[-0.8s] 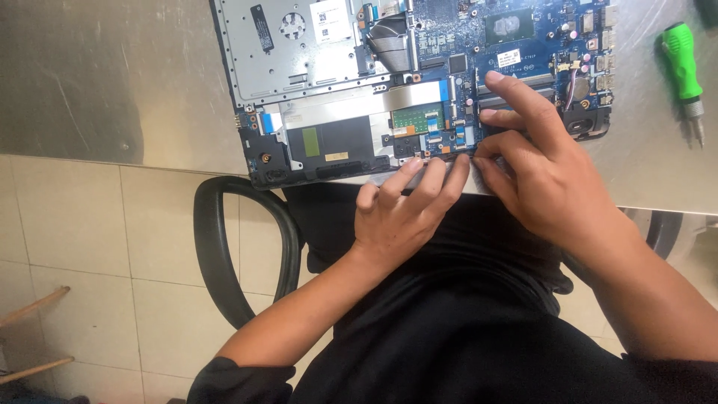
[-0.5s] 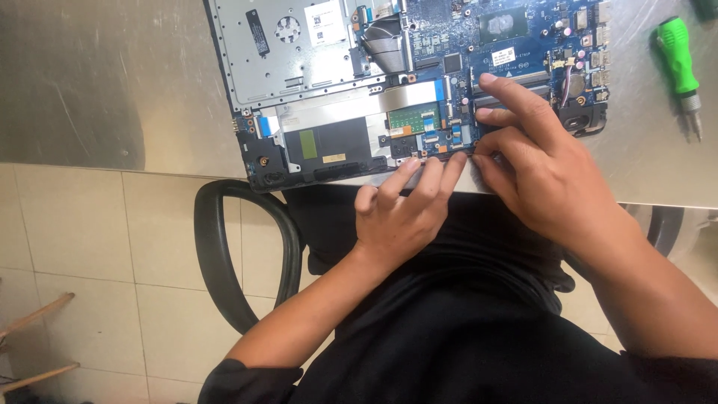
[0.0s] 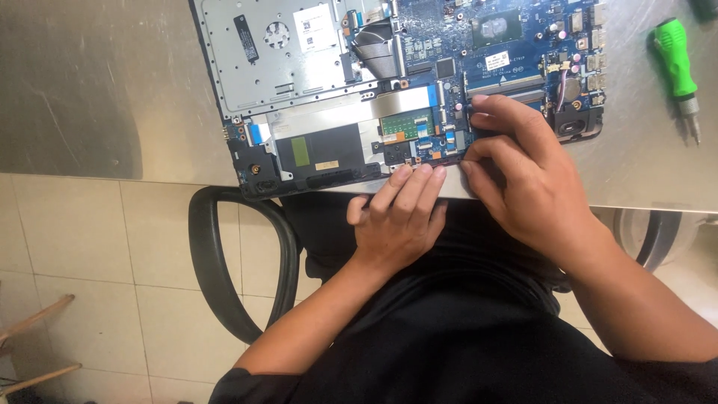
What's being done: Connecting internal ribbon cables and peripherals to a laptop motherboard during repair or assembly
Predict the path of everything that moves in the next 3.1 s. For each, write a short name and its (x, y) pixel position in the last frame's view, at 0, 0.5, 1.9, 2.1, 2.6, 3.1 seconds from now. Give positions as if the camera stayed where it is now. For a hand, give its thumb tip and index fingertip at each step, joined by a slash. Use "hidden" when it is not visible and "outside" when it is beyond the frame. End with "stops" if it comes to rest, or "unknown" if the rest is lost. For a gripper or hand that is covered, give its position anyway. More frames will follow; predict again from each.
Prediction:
thin red and black speaker wire: (454, 164) (462, 162) (477, 158) (480, 157) (489, 156) (491, 154)
left hand: (442, 198)/(441, 169) (437, 180)/(446, 166) (466, 204)/(464, 162) (478, 205)/(468, 160) (476, 202)/(476, 160) (480, 196)/(477, 156)
right hand: (467, 160)/(475, 154) (474, 166)/(481, 156) (486, 155)/(496, 153) (489, 155)/(498, 155) (498, 149)/(514, 138) (503, 152)/(512, 146)

